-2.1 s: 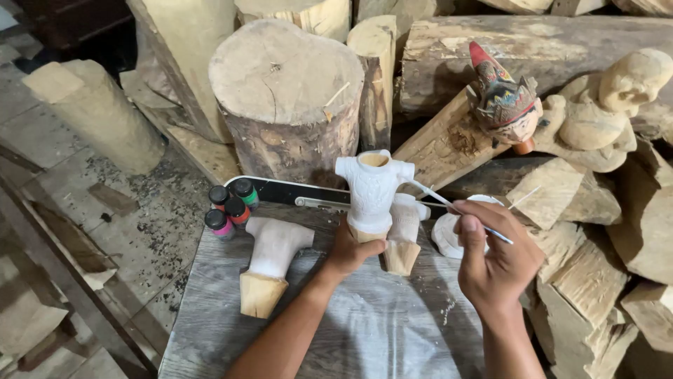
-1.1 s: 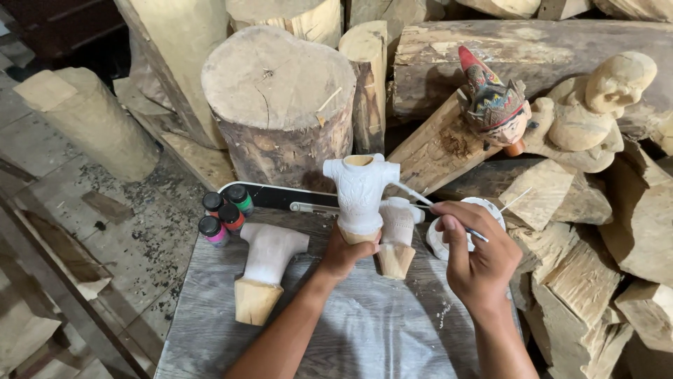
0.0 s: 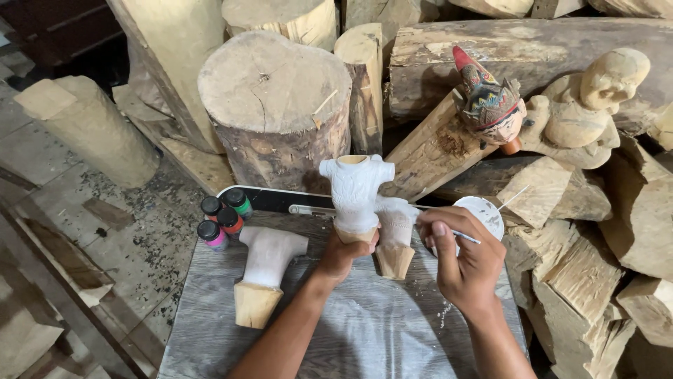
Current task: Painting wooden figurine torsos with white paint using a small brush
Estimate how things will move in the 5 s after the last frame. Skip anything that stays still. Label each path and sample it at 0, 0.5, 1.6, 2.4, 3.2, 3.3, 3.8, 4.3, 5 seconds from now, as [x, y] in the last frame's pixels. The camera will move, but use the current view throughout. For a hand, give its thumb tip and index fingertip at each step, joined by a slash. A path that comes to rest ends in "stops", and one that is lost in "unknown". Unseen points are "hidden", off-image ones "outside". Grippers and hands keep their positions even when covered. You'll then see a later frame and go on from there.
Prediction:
right hand: [441, 218]/[421, 218] [425, 222]/[409, 209] [436, 226]/[415, 227] [434, 219]/[415, 206] [456, 215]/[433, 210] [443, 217]/[424, 208] [439, 228]/[421, 226] [432, 220]/[414, 211] [433, 218]/[410, 221]

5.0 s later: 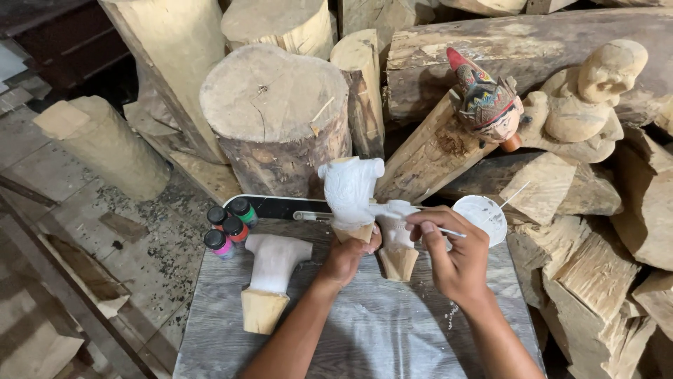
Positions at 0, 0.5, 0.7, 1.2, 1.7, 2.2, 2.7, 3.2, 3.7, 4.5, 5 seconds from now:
left hand: [368, 245]/[376, 231] [369, 247]/[377, 232] [365, 248]/[374, 232] [363, 246]/[373, 230] [364, 245]/[375, 229] [366, 246]/[375, 230] [366, 245]/[375, 229] [366, 246]/[375, 230] [376, 241]/[378, 226] [382, 237]/[374, 227] [379, 238]/[359, 243]
right hand: [429, 219]/[408, 222] [427, 216]/[408, 211] [435, 213]/[415, 209] [431, 213]/[410, 219] [428, 213]/[407, 218] [423, 219]/[404, 223] [427, 217]/[404, 221] [424, 217]/[402, 222] [429, 212]/[410, 218] [416, 222]/[398, 229] [420, 222]/[407, 229]

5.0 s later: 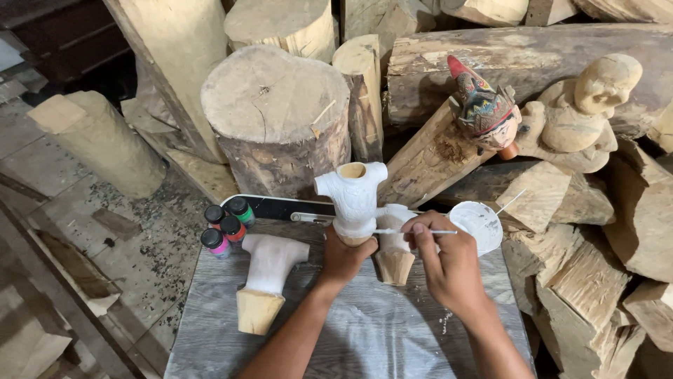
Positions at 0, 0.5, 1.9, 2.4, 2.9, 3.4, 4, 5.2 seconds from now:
left hand: [376, 240]/[357, 245] [376, 242]/[363, 242] [371, 251]/[367, 251] [372, 253]/[369, 250] [374, 254]/[368, 251] [377, 254]/[373, 249] [377, 250]/[373, 247] [378, 249]/[369, 242]
right hand: [419, 225]/[405, 232] [412, 230]/[401, 236] [524, 197]/[524, 212] [426, 223]/[419, 225] [437, 215]/[426, 223] [429, 214]/[418, 219] [437, 229]/[425, 223] [442, 218]/[424, 208]

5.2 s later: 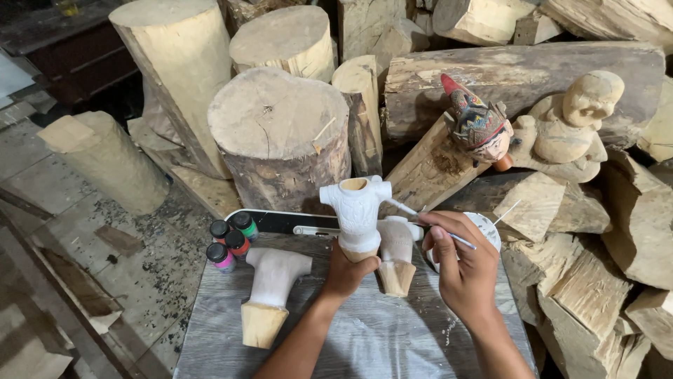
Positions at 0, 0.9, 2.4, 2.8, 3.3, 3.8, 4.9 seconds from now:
right hand: [438, 227]/[421, 218] [426, 241]/[412, 231] [433, 240]/[418, 234] [424, 246]/[414, 245] [429, 246]/[418, 240] [426, 249]/[416, 244] [416, 253]/[407, 246]

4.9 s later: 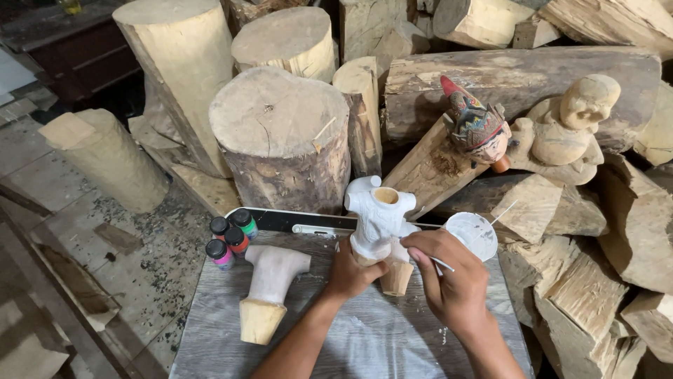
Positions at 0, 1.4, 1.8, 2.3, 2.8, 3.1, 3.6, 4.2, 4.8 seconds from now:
left hand: [386, 263]/[372, 243] [381, 261]/[373, 256] [373, 241]/[362, 241] [380, 245]/[367, 229] [380, 254]/[371, 245] [381, 254]/[373, 245] [379, 254]/[369, 236] [381, 254]/[371, 249] [380, 252]/[370, 252]
right hand: [414, 251]/[405, 245] [482, 227]/[475, 226] [476, 234]/[480, 237] [483, 221]/[503, 243] [434, 240]/[428, 236] [435, 242]/[426, 240] [425, 243]/[417, 239] [426, 240]/[417, 232] [425, 248]/[415, 243]

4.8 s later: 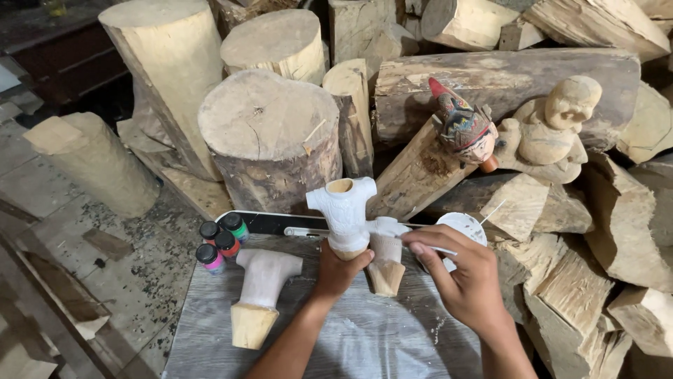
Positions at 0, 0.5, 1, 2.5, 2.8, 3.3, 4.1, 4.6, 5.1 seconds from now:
left hand: [372, 252]/[362, 252] [369, 249]/[360, 240] [373, 250]/[359, 227] [357, 247]/[339, 219] [357, 247]/[338, 218] [361, 244]/[340, 218] [361, 244]/[341, 218] [360, 245]/[340, 218] [368, 242]/[346, 221]
right hand: [414, 248]/[405, 243] [469, 227]/[481, 254] [450, 232]/[462, 245] [444, 242]/[431, 239] [443, 243]/[429, 244] [439, 242]/[426, 239] [451, 235]/[432, 238] [468, 222]/[445, 228] [468, 221]/[445, 230]

